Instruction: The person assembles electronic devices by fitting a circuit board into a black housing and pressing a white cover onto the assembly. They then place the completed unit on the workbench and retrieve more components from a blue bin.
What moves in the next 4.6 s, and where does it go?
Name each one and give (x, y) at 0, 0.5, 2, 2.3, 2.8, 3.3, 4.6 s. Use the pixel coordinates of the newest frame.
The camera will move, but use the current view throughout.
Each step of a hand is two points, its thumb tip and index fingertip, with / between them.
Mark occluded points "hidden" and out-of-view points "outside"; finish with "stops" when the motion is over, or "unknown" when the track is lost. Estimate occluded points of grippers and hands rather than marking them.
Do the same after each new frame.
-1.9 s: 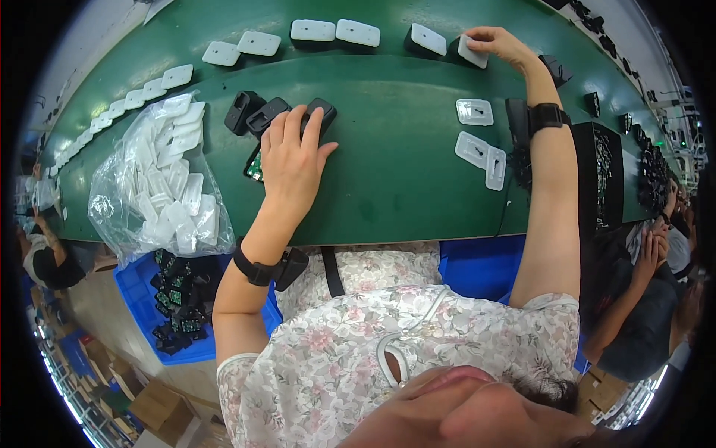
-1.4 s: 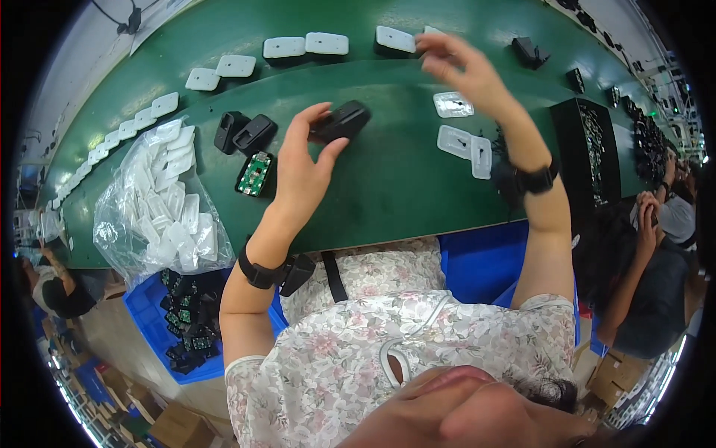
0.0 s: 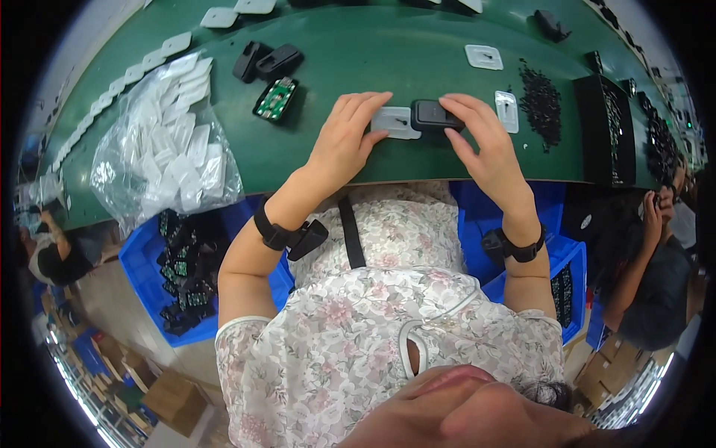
black housing: (436, 115) (390, 121) (489, 4) (481, 6) stops
white cover: (395, 122) hidden (498, 1) outside stops
black housing: (547, 22) (547, 22) (547, 22) (536, 17) (504, 17) (451, 114) (454, 90)
black housing with green circuit board: (275, 99) (275, 99) (280, 103) (297, 112) (348, 92) (336, 76) (336, 76)
left hand: (375, 133)/(387, 97) (352, 141)/(384, 114) (292, 126)/(262, 97) (297, 137)/(280, 104) (344, 119)/(328, 77) (447, 75)/(452, 38) (416, 104)/(447, 83)
right hand: (450, 134)/(444, 102) (413, 136)/(400, 110) (495, 1)/outside (527, 13)/outside (498, 11)/outside (456, 132)/(444, 101) (468, 100)/(459, 79)

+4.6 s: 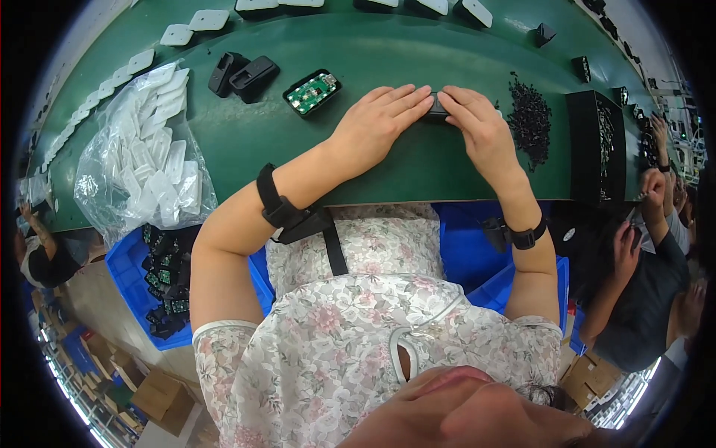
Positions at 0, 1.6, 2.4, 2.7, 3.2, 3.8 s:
black housing: (439, 106) (496, 30) stops
black housing: (543, 35) (543, 35) (469, 67) (450, 92) (404, 146) (405, 144)
white cover: (491, 129) (491, 129) (456, 118) (401, 145) hidden hidden
left hand: (397, 119)/(432, 98) (490, 173)/(514, 152) (443, 130)/(453, 102) (385, 158)/(397, 123) (358, 153)/(389, 124) (380, 160)/(393, 123)
right hand: (453, 116)/(444, 95) (549, 28)/(536, 7) (462, 75)/(472, 56) (450, 105)/(452, 72) (418, 158)/(409, 129) (420, 148)/(408, 120)

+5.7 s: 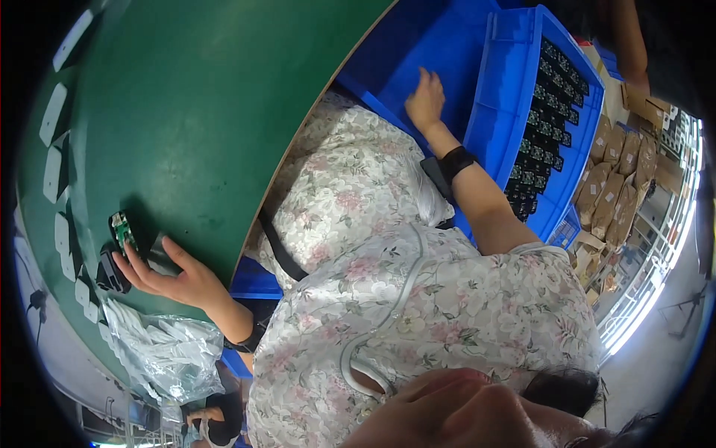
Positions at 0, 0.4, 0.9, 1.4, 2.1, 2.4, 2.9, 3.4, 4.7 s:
left hand: (161, 229)/(125, 238) (163, 235)/(125, 242) (163, 242)/(126, 247) (164, 247)/(127, 251) (162, 254)/(125, 259) (162, 254)/(126, 258) (161, 254)/(124, 258) (160, 253)/(126, 258) (158, 244)/(124, 247)
right hand: (420, 80)/(427, 61) (443, 136)/(464, 128) (444, 143)/(448, 143) (471, 124)/(475, 125) (468, 93)/(472, 95) (476, 102)/(480, 105) (446, 93)/(451, 93) unknown

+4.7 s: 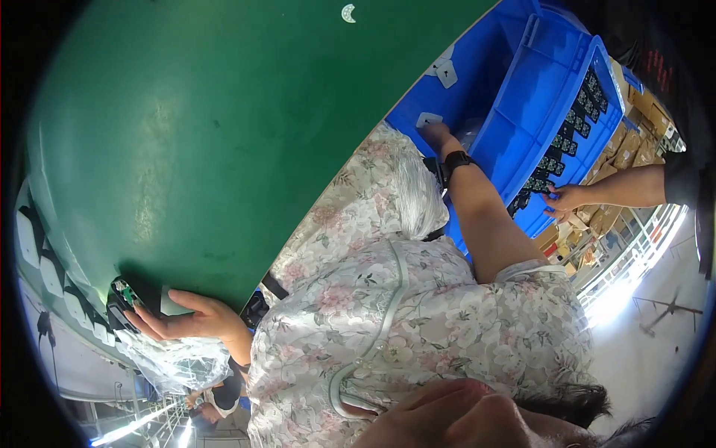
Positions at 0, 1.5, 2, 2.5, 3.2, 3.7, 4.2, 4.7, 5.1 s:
black housing with green circuit board: (130, 293) (127, 287) (127, 285) (127, 283) (127, 271) (129, 265) (131, 268) (141, 291) (152, 297)
white cover: hidden hidden hidden hidden hidden hidden hidden (437, 23) (492, 64)
white cover: hidden hidden hidden hidden hidden hidden hidden (405, 5) (455, 44)
right hand: (417, 131)/(423, 127) outside outside outside (326, 23)/outside (345, 27)/(336, 9) (360, 6)/outside outside (491, 13)/(466, 5)

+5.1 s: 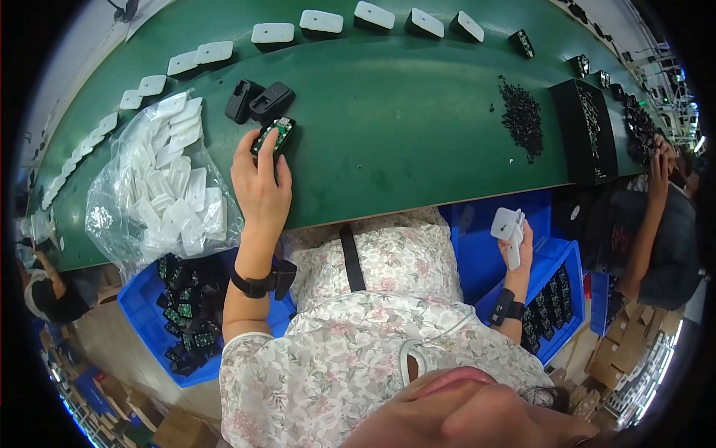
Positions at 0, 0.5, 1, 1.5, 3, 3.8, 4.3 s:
black housing with green circuit board: (274, 136) (274, 137) (273, 134) (252, 151) (440, 148) (340, 109) (351, 97)
white cover: hidden hidden (415, 103) (415, 103) (355, 115) hidden hidden
white cover: (514, 251) (510, 178) (451, 135) (422, 122) (366, 145) stops
white cover: (506, 224) (499, 124) (412, 88) stops
left hand: (277, 156)/(274, 128) (277, 158)/(276, 130) (273, 154)/(272, 129) (257, 172)/(249, 144) (346, 122)/(344, 93) (321, 130)/(344, 97) (340, 118)/(342, 88)
right hand: (526, 220)/(517, 213) (517, 122)/(505, 109) (453, 79)/(463, 60) (427, 132)/(428, 104) (460, 146)/(455, 118) (375, 108)/(352, 86) (368, 96)/(360, 66)

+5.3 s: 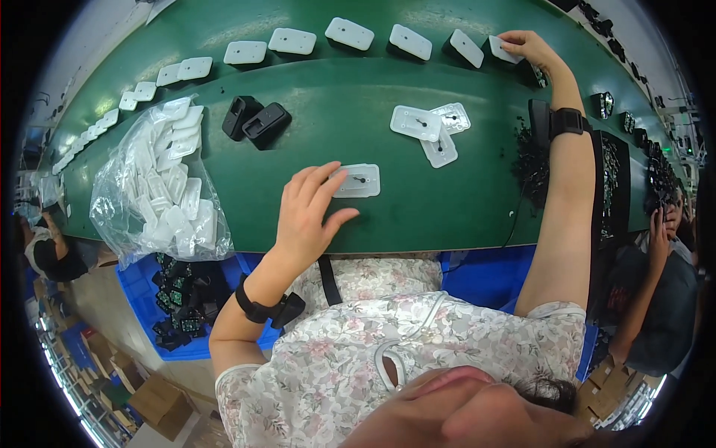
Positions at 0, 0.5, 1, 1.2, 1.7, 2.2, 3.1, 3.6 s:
black housing with green circuit board: (497, 56) (479, 51) stops
black housing with green circuit board: (534, 74) (525, 61) (424, 191) (426, 199) (351, 186) (356, 183) (517, 76) (502, 64)
white cover: (505, 48) (488, 44) stops
white cover: (356, 180) (355, 179) (342, 179) (346, 185) (339, 201) (422, 138) (524, 69) (511, 59)
left hand: (348, 208)/(344, 170) (347, 195)/(345, 158) (342, 194)/(332, 158) (343, 198)/(339, 164) (312, 194)/(334, 167) (322, 202)/(342, 173) (344, 143)/(340, 114) (265, 134)/(254, 102)
right hand: (499, 43)/(494, 37) (511, 62)/(521, 46) (436, 195)/(436, 166) (440, 207)/(438, 183) (372, 188)/(360, 164) (375, 189)/(357, 167) (528, 63)/(526, 54) (526, 46)/(528, 41)

